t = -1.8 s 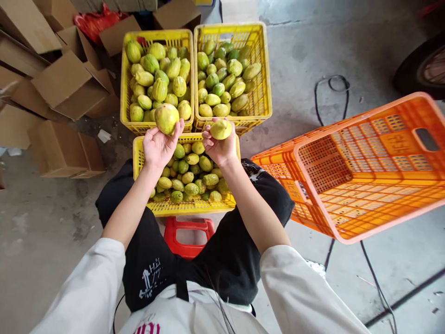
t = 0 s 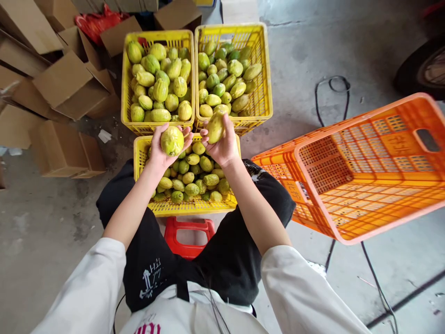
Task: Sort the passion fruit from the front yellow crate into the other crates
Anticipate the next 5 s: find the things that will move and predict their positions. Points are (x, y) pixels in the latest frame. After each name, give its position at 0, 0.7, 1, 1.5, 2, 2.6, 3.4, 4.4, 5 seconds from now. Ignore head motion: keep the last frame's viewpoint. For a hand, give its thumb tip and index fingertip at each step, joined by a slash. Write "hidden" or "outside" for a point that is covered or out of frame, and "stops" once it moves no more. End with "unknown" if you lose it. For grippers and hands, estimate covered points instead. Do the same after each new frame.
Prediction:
large yellow passion fruit: (172, 141) (169, 142) (181, 140) (171, 142) (170, 129) (174, 146) (169, 159) (167, 147) (179, 150)
smaller oval yellow passion fruit: (216, 128) (212, 137) (207, 132) (214, 148) (215, 130) (204, 150) (207, 151) (196, 148) (197, 140)
left hand: (164, 117)/(177, 124) (166, 121)/(177, 126) (170, 123)/(184, 121) (167, 125)/(179, 125) (158, 122)/(168, 115) (170, 125)/(187, 127) (170, 138)/(179, 154) (156, 134)/(174, 133) (172, 137)/(183, 136)
right hand: (222, 112)/(211, 117) (211, 122)/(205, 117) (216, 118)/(211, 118) (211, 124)/(212, 128) (218, 117)/(212, 116) (201, 122)/(196, 140) (206, 131)/(197, 140) (197, 131)/(191, 131) unknown

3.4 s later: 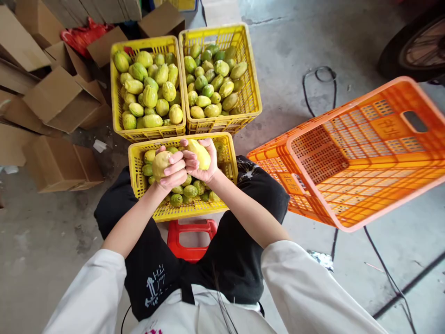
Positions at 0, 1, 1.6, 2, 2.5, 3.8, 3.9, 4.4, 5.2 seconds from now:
large yellow passion fruit: (163, 165) (159, 153) (172, 155) (159, 140) (172, 151) (177, 154) (179, 154) (167, 146) (180, 151)
smaller oval yellow passion fruit: (199, 154) (188, 152) (188, 144) (187, 138) (190, 144) (193, 143) (195, 142) (184, 147) (194, 144)
left hand: (162, 144)/(172, 159) (148, 142)/(164, 139) (164, 143)/(174, 141) (147, 128)/(160, 123) (175, 138)/(177, 139) (181, 142)/(178, 141) (178, 141)/(178, 140) (173, 139)/(174, 138) (170, 136)/(181, 140)
right hand: (196, 135)/(188, 144) (187, 135)/(181, 136) unknown

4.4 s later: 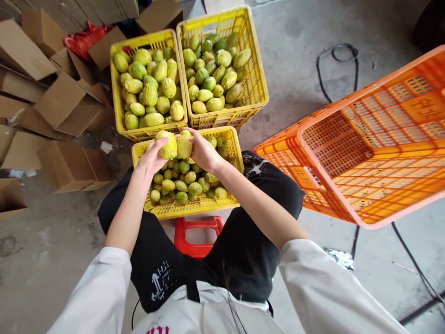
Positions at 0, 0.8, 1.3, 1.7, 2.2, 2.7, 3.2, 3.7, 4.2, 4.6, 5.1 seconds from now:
large yellow passion fruit: (166, 145) (179, 149) (173, 147) (173, 150) (163, 143) (170, 152) (167, 150) (165, 145) (169, 154) (168, 153) (162, 152)
smaller oval yellow passion fruit: (184, 145) (193, 141) (192, 143) (196, 142) (196, 140) (197, 154) (194, 154) (196, 151) (197, 151) (194, 151) (188, 154)
left hand: (172, 137)/(173, 137) (169, 134)/(180, 138) (174, 138)/(179, 134) (172, 135)/(182, 140) (151, 129)/(171, 132) (168, 135)/(176, 137) (155, 128)/(175, 130) (156, 126)/(169, 129) (166, 132)/(177, 136) (163, 132)/(175, 134) (151, 127)/(166, 132)
right hand: (186, 134)/(181, 130) (186, 129)/(187, 129) (179, 136)/(183, 136) (185, 124)/(189, 134) (196, 122)/(190, 128) (187, 126)/(188, 142) (190, 131)/(185, 138) (190, 132)/(190, 137) (185, 129)/(188, 138) (181, 130)/(187, 137) (170, 151)/(179, 149)

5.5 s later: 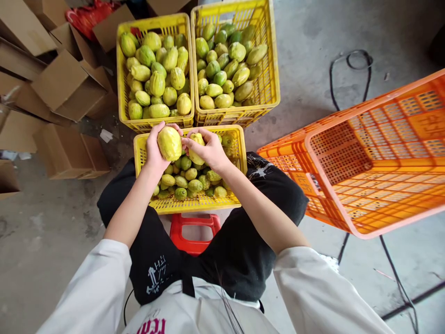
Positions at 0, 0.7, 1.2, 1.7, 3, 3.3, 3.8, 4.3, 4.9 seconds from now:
large yellow passion fruit: (170, 144) (172, 143) (178, 140) (180, 138) (184, 135) (182, 136) (172, 135) (177, 141) (180, 142)
smaller oval yellow passion fruit: (196, 148) (195, 151) (202, 147) (203, 146) (202, 146) (202, 147) (202, 135) (203, 139) (201, 140)
left hand: (159, 115)/(177, 123) (164, 120)/(179, 121) (166, 120)/(185, 120) (176, 123)/(188, 125) (175, 121)/(187, 123) (177, 122)/(186, 125) (170, 120)/(181, 125) (178, 130)/(185, 128) (177, 127)/(184, 130)
right hand: (180, 140)/(188, 140) (179, 138)/(186, 140) (185, 132)/(194, 136) (189, 130)/(196, 135) (190, 132)/(197, 133) (189, 136)/(196, 135) (195, 126)/(196, 130) (189, 133)/(194, 134) (188, 135)/(193, 136)

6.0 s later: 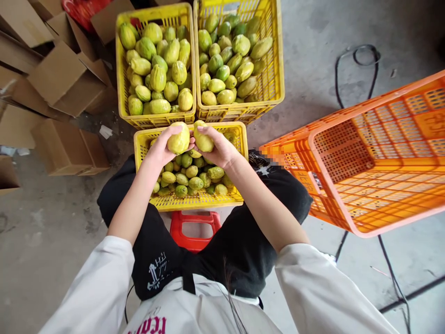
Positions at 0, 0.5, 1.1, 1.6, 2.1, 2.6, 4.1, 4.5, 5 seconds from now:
large yellow passion fruit: (178, 137) (183, 140) (183, 139) (180, 134) (174, 136) (169, 128) (177, 138) (180, 139) (178, 134)
smaller oval yellow passion fruit: (203, 136) (203, 137) (204, 136) (212, 122) (203, 136) (200, 131) (203, 136) stops
left hand: (181, 126)/(187, 125) (180, 126)/(187, 127) (181, 124)/(188, 126) (175, 116)/(188, 120) (167, 113)/(182, 121) (157, 108)/(178, 110) (175, 122)/(185, 123) (180, 123)/(186, 126) (167, 119)/(178, 123)
right hand: (195, 126)/(194, 130) (193, 125)/(197, 130) (196, 124)/(196, 129) (220, 107)/(207, 119) (192, 132)/(201, 125) (202, 116)/(195, 123) (191, 124)/(199, 126) (190, 126)/(198, 129) (202, 118)/(201, 125)

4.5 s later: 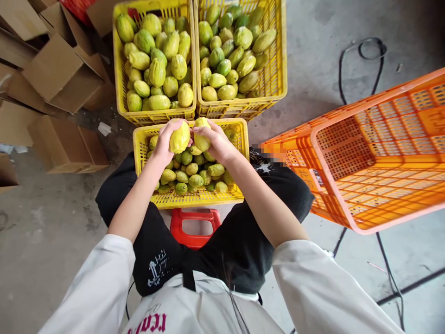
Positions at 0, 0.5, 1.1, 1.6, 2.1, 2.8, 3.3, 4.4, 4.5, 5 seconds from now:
large yellow passion fruit: (179, 136) (178, 131) (178, 134) (181, 136) (179, 132) (174, 133) (177, 134) (174, 129) (173, 127) (169, 131)
smaller oval yellow passion fruit: (202, 134) (202, 133) (209, 133) (206, 135) (203, 131) (203, 136) (203, 137) (208, 137) (214, 134) (212, 130)
left hand: (179, 119)/(186, 123) (166, 116)/(178, 120) (178, 118)/(189, 118) (175, 117)/(188, 119) (177, 117)/(184, 118) (179, 121)/(181, 119) (170, 113)/(183, 116) (163, 114)/(176, 114) (162, 114)/(173, 114) (166, 115)/(175, 116)
right hand: (190, 123)/(198, 125) (202, 114)/(202, 122) (199, 121)/(201, 123) (191, 123)/(199, 128) (205, 112)/(203, 120) (190, 125)/(197, 126) (191, 126)/(195, 126) (197, 120)/(202, 125) (206, 112)/(209, 121) (202, 117)/(205, 117)

